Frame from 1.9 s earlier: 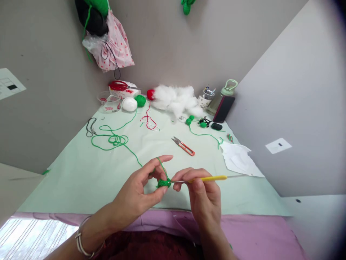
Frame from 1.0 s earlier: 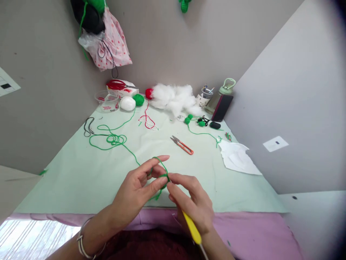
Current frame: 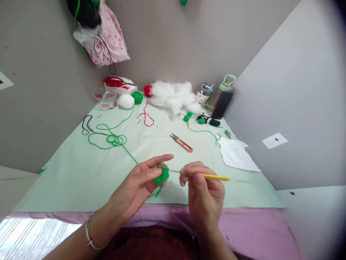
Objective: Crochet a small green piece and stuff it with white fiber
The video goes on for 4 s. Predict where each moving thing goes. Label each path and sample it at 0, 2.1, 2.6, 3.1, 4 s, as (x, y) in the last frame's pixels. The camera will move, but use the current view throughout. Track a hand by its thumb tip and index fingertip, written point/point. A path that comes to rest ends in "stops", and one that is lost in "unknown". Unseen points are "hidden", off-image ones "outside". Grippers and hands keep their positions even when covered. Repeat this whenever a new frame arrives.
small green crochet piece: (162, 176) (164, 182) (167, 184) (163, 179) (167, 182)
yellow-handled crochet hook: (212, 177) (194, 234) (195, 222) (212, 189) (213, 185)
left hand: (166, 169)/(172, 157) (168, 175)/(169, 157) (171, 180)/(172, 159) (165, 172)/(168, 156) (168, 178)/(171, 156)
right hand: (192, 172)/(182, 173) (176, 193)/(167, 185) (174, 192)/(169, 185) (192, 182)/(184, 179) (192, 180)/(183, 180)

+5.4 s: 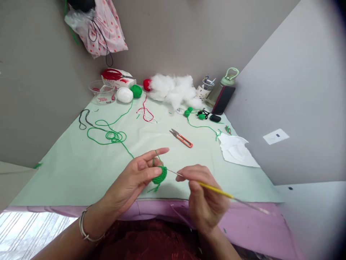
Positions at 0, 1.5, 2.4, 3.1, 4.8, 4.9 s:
small green crochet piece: (161, 175) (168, 182) (168, 179) (170, 176) hidden (199, 122)
yellow-handled crochet hook: (213, 189) (208, 167) (212, 173) (202, 168) hidden (183, 138)
long green yarn strand: (113, 136) (114, 138) (114, 140) (115, 143) (170, 147) (179, 143)
short green yarn scrap: (155, 188) hidden (154, 189) (156, 187) (187, 193) (187, 193)
left hand: (168, 170)/(169, 151) (169, 180)/(176, 159) (171, 172)/(174, 157) (176, 167)/(174, 159) (182, 160)/(189, 158) (174, 145)/(183, 139)
right hand: (190, 180)/(179, 176) (197, 167)/(187, 172) (194, 171)/(186, 172) (187, 164)/(180, 166) unknown

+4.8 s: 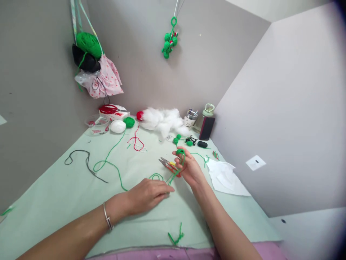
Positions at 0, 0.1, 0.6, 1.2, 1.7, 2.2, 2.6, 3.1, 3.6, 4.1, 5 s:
small green crochet piece: hidden (183, 152) (161, 167) (152, 170) (151, 166) (149, 167) (149, 167) (149, 167) (149, 167) (150, 165) (151, 161)
small tuft of white fiber: hidden hidden hidden hidden hidden hidden hidden hidden hidden (134, 160) (139, 176)
large pile of white fiber: (164, 121) (164, 121) (164, 121) (164, 121) (159, 120) (153, 124) (156, 127) (160, 126) stops
long green yarn strand: (157, 178) (166, 174) (162, 183) stops
left hand: (166, 194)/(173, 192) (159, 178)/(167, 172) (160, 168)/(159, 165) (151, 171)/(151, 168) (148, 163)/(149, 160) (141, 149)/(143, 147) (143, 151)/(144, 150) (143, 150)/(145, 149) (142, 150)/(144, 150) (136, 143)/(143, 146) (152, 160)/(152, 159)

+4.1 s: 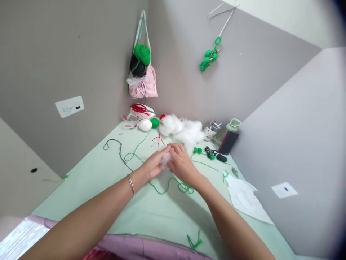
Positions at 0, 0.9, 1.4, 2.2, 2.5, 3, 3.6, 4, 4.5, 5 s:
small green crochet piece: (176, 167) (178, 163) (182, 168) (188, 181) (188, 179) (192, 195) (180, 168) (181, 164) (182, 163) (176, 166)
small tuft of white fiber: (166, 159) (167, 174) (173, 180) (183, 169) (180, 170) (151, 142) (171, 168) (173, 167) (173, 165) (171, 170)
left hand: (171, 144)/(174, 148) (181, 162)/(179, 161) (184, 171)/(185, 171) (189, 164)/(185, 163) (182, 173)/(184, 159) (157, 132)/(158, 131) (182, 162)/(181, 159) (185, 165)/(180, 163) (185, 165)/(176, 162) (180, 163)/(177, 160)
right hand: (169, 160)/(165, 154) (185, 164)/(179, 163) (197, 158)/(193, 166) (183, 166)/(181, 172) (187, 164)/(190, 173) (186, 179)/(190, 179) (187, 167)/(182, 157) (183, 167)/(182, 167) (184, 167)/(185, 171) (180, 168)/(180, 172)

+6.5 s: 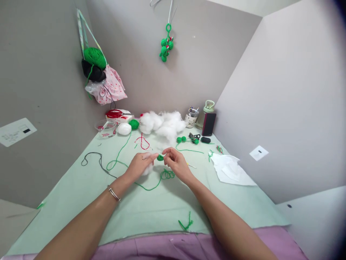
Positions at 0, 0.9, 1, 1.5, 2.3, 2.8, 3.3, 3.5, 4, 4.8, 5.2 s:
small tuft of white fiber: (148, 163) (152, 164) (152, 164) (154, 162) (149, 161) (160, 161) (158, 165) (158, 165) (155, 165) (156, 167) (154, 171)
left hand: (158, 153)/(155, 160) (159, 157)/(158, 156) (159, 159)/(158, 158) (159, 158)/(157, 154) (156, 153)/(154, 150) (163, 162)/(166, 157) (161, 157)/(159, 155) (160, 157)/(159, 154) (159, 158)/(158, 153) (158, 152)/(160, 158) (158, 155)/(158, 152)
right hand: (164, 159)/(163, 156) (158, 161)/(162, 164) (160, 161)/(162, 165) (161, 162)/(161, 165) (160, 164)/(161, 169) (164, 165)/(168, 168) (165, 162)/(162, 164) (166, 164)/(160, 166) (162, 163)/(159, 166) (163, 162)/(165, 163) (160, 163)/(162, 164)

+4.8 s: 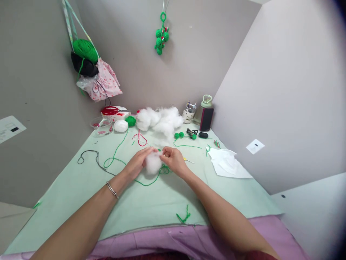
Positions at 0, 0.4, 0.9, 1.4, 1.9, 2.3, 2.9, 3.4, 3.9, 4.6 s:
small green crochet piece: (159, 151) (156, 152) (158, 150) (153, 153) (154, 154) (155, 155) (161, 152) (153, 154) (159, 151) (157, 154)
small tuft of white fiber: (153, 163) (152, 167) (155, 166) (152, 170) (151, 169) (152, 170) (157, 163) (156, 168) (160, 164) (156, 167)
left hand: (155, 148)/(158, 154) (155, 151)/(155, 149) (157, 152)/(157, 151) (154, 151)/(153, 147) (155, 150)/(154, 149) unknown
right hand: (161, 158)/(163, 159) (158, 159)/(159, 160) (160, 157)/(162, 158) (154, 156)/(158, 161) (158, 158)/(158, 159) (158, 162)/(158, 159) (160, 156)/(164, 157) (154, 161)/(157, 162) (160, 154)/(164, 157) (157, 158)/(162, 160)

